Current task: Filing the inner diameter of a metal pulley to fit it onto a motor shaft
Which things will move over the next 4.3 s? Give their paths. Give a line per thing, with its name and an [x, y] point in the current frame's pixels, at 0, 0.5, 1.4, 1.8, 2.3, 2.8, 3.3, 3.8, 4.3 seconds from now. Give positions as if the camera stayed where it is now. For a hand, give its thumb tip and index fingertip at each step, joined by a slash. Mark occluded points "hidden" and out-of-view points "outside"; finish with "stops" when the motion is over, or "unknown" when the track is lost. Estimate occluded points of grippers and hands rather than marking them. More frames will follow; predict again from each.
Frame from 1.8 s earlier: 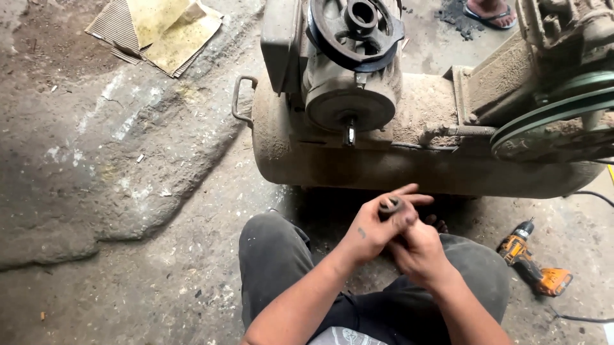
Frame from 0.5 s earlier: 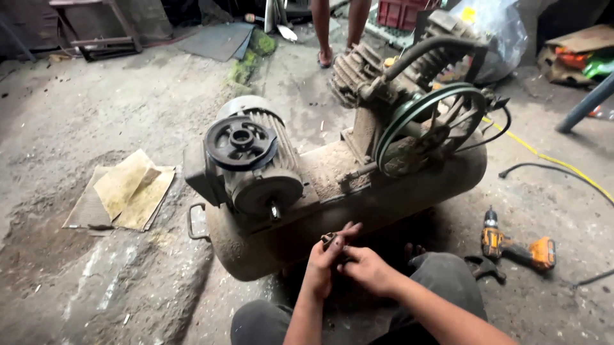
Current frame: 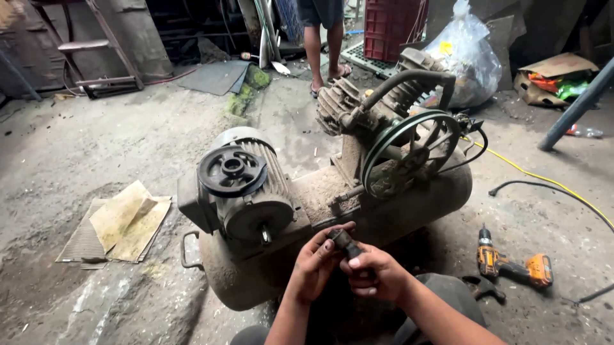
small metal sleeve bushing: [339, 237] [338, 230] [316, 240] [314, 237] [322, 235] [310, 240] [306, 238] [310, 238] [314, 243]
dark folded sandpaper: [353, 252] [340, 246] [319, 250] [321, 244] [331, 247] [324, 250] [320, 247] [322, 253] [322, 252]
left hand: [331, 242]/[346, 226] [337, 231]/[343, 226] [312, 232]/[317, 238] [309, 232]/[317, 233] [322, 234]/[328, 232] [319, 236]/[325, 241] [315, 231]/[322, 234] stops
right hand: [351, 265]/[339, 250] [343, 257]/[341, 256] [315, 256]/[316, 243] [320, 252]/[315, 241] [327, 258]/[318, 252] [323, 261]/[320, 260] [319, 254]/[314, 242] [322, 250]/[320, 254] [318, 255]/[309, 252]

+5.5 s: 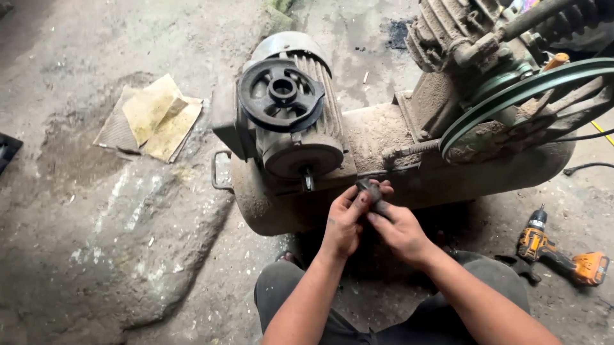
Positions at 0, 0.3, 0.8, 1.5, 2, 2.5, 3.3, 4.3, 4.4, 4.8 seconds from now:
small metal sleeve bushing: [366, 186] [371, 187] [361, 191] [362, 187] [355, 199] [360, 208] [380, 164] [418, 180] [418, 185] [423, 180]
dark folded sandpaper: [379, 202] [388, 204] [378, 207] [376, 201] [373, 217] [375, 232] [411, 216] [445, 203] [442, 205] [434, 193]
left hand: [367, 193]/[375, 183] [362, 189]/[374, 177] [355, 193]/[369, 179] [361, 195]/[371, 176] [361, 222]/[369, 194] [354, 224]/[366, 198] [368, 163]/[381, 156] [413, 176]/[424, 171] [413, 179]/[423, 171] [421, 175]/[426, 166]
right hand: [371, 214]/[374, 221] [381, 209]/[377, 214] [370, 213]/[366, 220] [380, 202]/[369, 197] [386, 214]/[372, 229] [385, 224]/[359, 230] [420, 222]/[404, 215] [441, 208]/[453, 190] [437, 207]/[442, 194] [431, 194]/[430, 185]

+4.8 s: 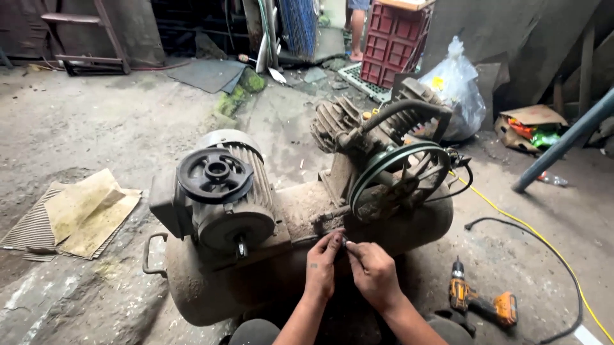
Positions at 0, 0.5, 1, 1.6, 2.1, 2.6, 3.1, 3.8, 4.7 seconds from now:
small metal sleeve bushing: [342, 241] [339, 234] [341, 240] [336, 232] [325, 237] [322, 229] [327, 251] [328, 232] [303, 246]
dark folded sandpaper: [351, 249] [354, 250] [352, 261] [352, 249] [332, 251] [330, 241] [332, 265] [339, 243] [313, 252]
left hand: [340, 236]/[344, 229] [339, 229]/[341, 225] [348, 236]/[349, 230] [332, 237]/[351, 224] [334, 233]/[337, 241] [317, 227]/[327, 226] [330, 244]/[332, 252] [325, 230]/[335, 233] [303, 237]/[303, 246]
right hand: [349, 250]/[347, 243] [348, 259]/[351, 236] [344, 272]/[339, 239] [352, 265]/[339, 246] [327, 260]/[327, 239] [323, 255]/[317, 247] [326, 273]/[319, 250] [333, 262]/[333, 238] [304, 255]/[303, 247]

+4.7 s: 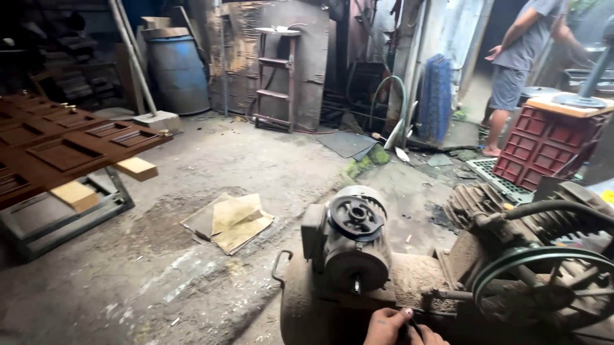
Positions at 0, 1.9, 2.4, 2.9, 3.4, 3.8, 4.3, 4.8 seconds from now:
small metal sleeve bushing: [407, 317] hidden [478, 343] [476, 330] [465, 328] [443, 315] [418, 299] [421, 314]
dark folded sandpaper: [416, 330] hidden outside outside [465, 343] [446, 340] [428, 320] [439, 342]
left hand: [410, 307]/[407, 318] [467, 327]/[465, 323] [482, 331]/outside [477, 318]/[487, 334] [464, 316]/[473, 332] [439, 306]/[460, 314] [411, 300]/[411, 298] [415, 320]/[437, 308]

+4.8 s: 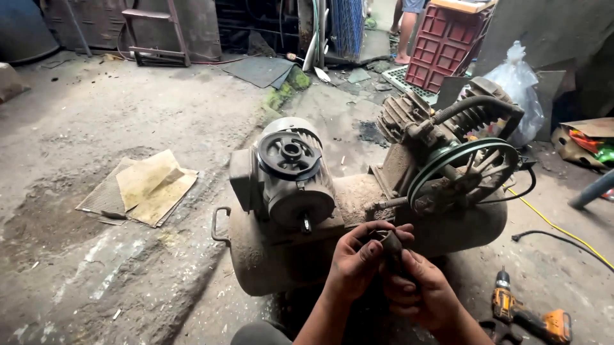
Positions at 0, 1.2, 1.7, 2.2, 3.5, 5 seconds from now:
small metal sleeve bushing: [379, 238] [364, 223] [350, 218] [360, 224] hidden hidden
dark folded sandpaper: [393, 252] [377, 234] [363, 240] [374, 235] [370, 264] hidden
left hand: [375, 246]/[392, 227] [359, 226]/[376, 216] [342, 216]/[353, 210] [356, 230]/[374, 219] [372, 247]/[383, 228] unknown
right hand: [406, 253]/[385, 261] [376, 246]/[368, 237] [360, 252]/[356, 230] [366, 253]/[364, 247] [380, 278]/[377, 265] unknown

